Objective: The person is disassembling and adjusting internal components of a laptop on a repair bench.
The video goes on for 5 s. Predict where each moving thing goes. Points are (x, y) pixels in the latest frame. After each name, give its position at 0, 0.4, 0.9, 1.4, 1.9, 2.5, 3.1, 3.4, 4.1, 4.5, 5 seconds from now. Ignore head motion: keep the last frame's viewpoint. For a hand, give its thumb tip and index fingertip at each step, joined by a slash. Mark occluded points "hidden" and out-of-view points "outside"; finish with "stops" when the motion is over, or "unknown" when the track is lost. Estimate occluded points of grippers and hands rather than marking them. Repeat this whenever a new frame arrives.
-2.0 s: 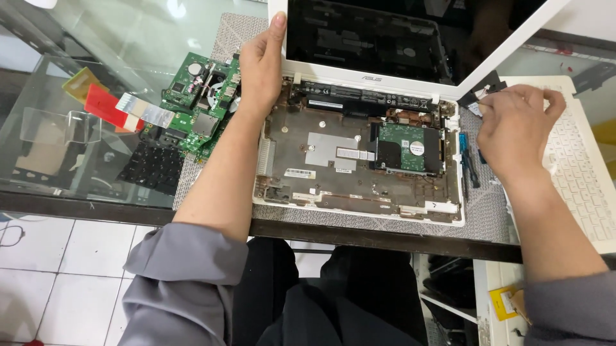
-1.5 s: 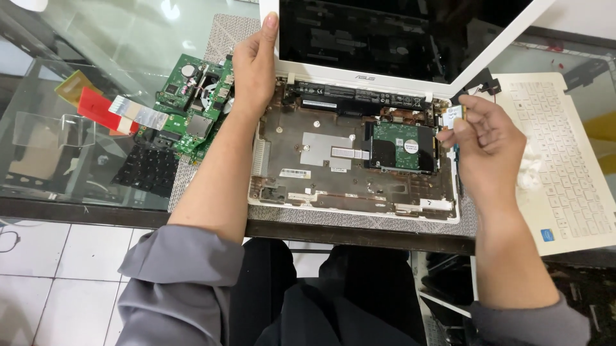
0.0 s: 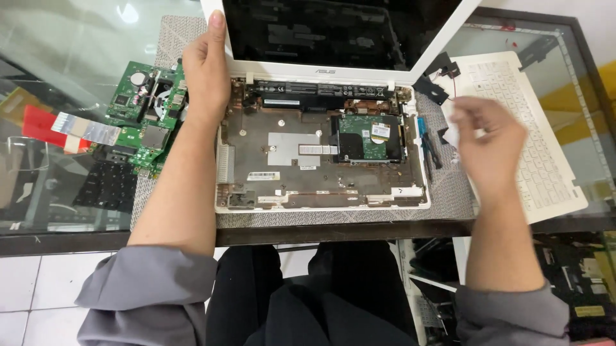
blue-handled screwdriver: (424, 137) (424, 137) (426, 136) (437, 135) (466, 107) (503, 107) (505, 104) (505, 104) (377, 107) (392, 89) (389, 88)
crumpled white tissue: (452, 130) (470, 148) (473, 147) (476, 146) stops
left hand: (218, 18)/(212, 65) (217, 18)/(215, 66) (219, 18)/(214, 65) (219, 19)/(216, 66) (218, 17)/(215, 65) (219, 17)/(217, 64) (219, 15)/(216, 63) (219, 16)/(215, 64) (216, 19)/(214, 65) (219, 16)/(218, 52) (259, 38)/(245, 61)
right hand: (457, 112)/(451, 103) (479, 147)/(457, 135) (435, 151)/(427, 128) (444, 119)/(445, 109) (460, 105)/(460, 95) (517, 97)/(510, 100) (519, 94)/(510, 95) (521, 94)/(510, 96) (380, 99)/(377, 101) (403, 75)/(401, 83) (399, 75)/(396, 82)

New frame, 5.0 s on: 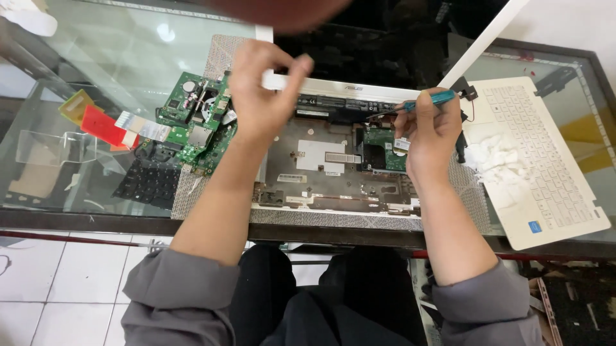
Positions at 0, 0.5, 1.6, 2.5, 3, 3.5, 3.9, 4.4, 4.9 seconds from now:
blue-handled screwdriver: (414, 105) (403, 107) (389, 106) (379, 105) (375, 105) (375, 105) (375, 104) (374, 104) (379, 105)
left hand: (306, 56)/(292, 74) (341, 140)/(342, 128) (348, 135)/(345, 131) (352, 133)/(349, 129) stops
right hand: (424, 94)/(421, 99) (404, 99)/(409, 97) (377, 107)/(385, 110) (365, 102)/(380, 103) (371, 97)/(377, 97) (367, 96)/(376, 95) (372, 94)/(381, 83) (370, 98)/(384, 88) (378, 93)/(379, 77)

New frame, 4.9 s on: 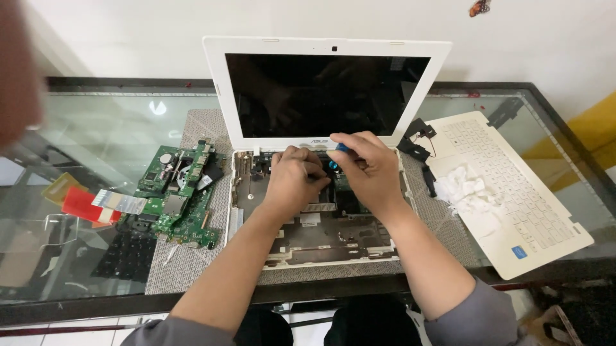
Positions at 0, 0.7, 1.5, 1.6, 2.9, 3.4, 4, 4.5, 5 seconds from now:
blue-handled screwdriver: (337, 157) (339, 156) (396, 132) (401, 133) (397, 137) (398, 136) (393, 137) stops
left hand: (326, 183)/(322, 179) (324, 183)/(322, 179) (324, 180)/(321, 179) (324, 179)/(320, 178) (233, 164)/(225, 178) (231, 163)/(231, 177) (254, 174)/(252, 172) (248, 160)/(252, 161) (255, 173)/(256, 171)
right hand: (333, 147)/(332, 133) (338, 148)/(335, 131) (421, 116)/(420, 108) (425, 116)/(422, 111) (419, 117)/(417, 111) (419, 118)/(416, 111) (414, 118)/(411, 112) (409, 118)/(409, 112) (408, 118)/(408, 112)

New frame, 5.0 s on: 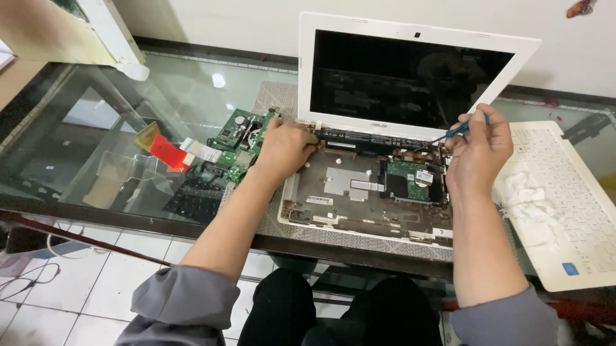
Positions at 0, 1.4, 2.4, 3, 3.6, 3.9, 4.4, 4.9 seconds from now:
left hand: (314, 146)/(315, 145) (322, 143)/(314, 147) (313, 128)/(321, 126) (313, 203)/(310, 190) (323, 180)/(322, 184) (332, 182)/(322, 184) (331, 177)/(326, 184) (374, 232)/(346, 193)

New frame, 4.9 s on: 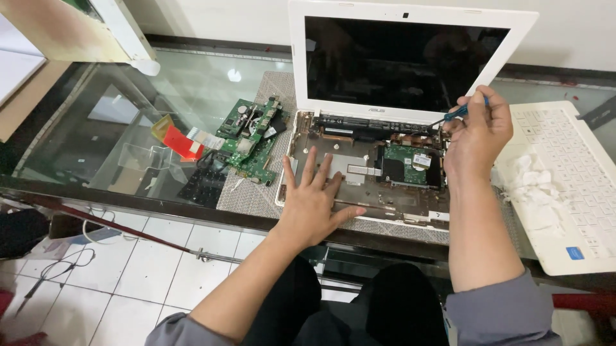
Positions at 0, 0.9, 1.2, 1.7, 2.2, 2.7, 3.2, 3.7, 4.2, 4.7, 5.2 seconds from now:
blue-handled screwdriver: (455, 113) (552, 132) (501, 151) (457, 131) stops
crumpled white tissue: (531, 182) (531, 182) (531, 182) (539, 179) (545, 177) (575, 171) (344, 149) (354, 163) (332, 147) (342, 154) (327, 150)
left hand: (365, 212)/(341, 176) (442, 190)/(441, 171) (447, 181)/(443, 176) (540, 221)/(541, 216) (538, 206)/(539, 215) (542, 160)/(553, 146) (331, 152)/(345, 132) (345, 167)/(341, 159) (319, 154)/(323, 147) (334, 148)/(340, 141) (334, 179)/(337, 177)
right hand: (476, 95)/(477, 90) (573, 118)/(563, 106) (518, 124)/(503, 112) (468, 116)/(455, 108) (466, 117)/(451, 107) (475, 113)/(462, 108) (471, 114)/(458, 106) stops

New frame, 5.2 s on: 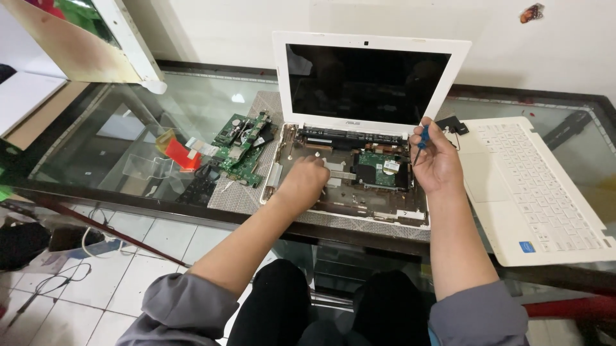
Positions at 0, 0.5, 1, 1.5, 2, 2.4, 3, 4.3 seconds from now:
blue-handled screwdriver: (423, 141) (424, 141) (423, 142) (426, 139) (429, 139) (429, 140) (429, 139) (319, 143)
crumpled white tissue: (306, 153) (292, 149) (302, 175) (295, 158) (247, 123) (265, 109) hidden hidden
left hand: (318, 184)/(321, 182) (288, 151)/(293, 144) (293, 170)/(298, 166) (289, 167)/(290, 162) (239, 128)/(243, 124) (261, 122)/(264, 120) (288, 84)/(280, 78) (289, 92)/(293, 115)
right hand: (432, 126)/(424, 119) (434, 125)/(424, 119) (433, 125)/(425, 119) (436, 125)/(428, 118) (439, 124)/(431, 118) (437, 124)/(429, 119) (437, 123)/(427, 120) (320, 139)/(325, 129)

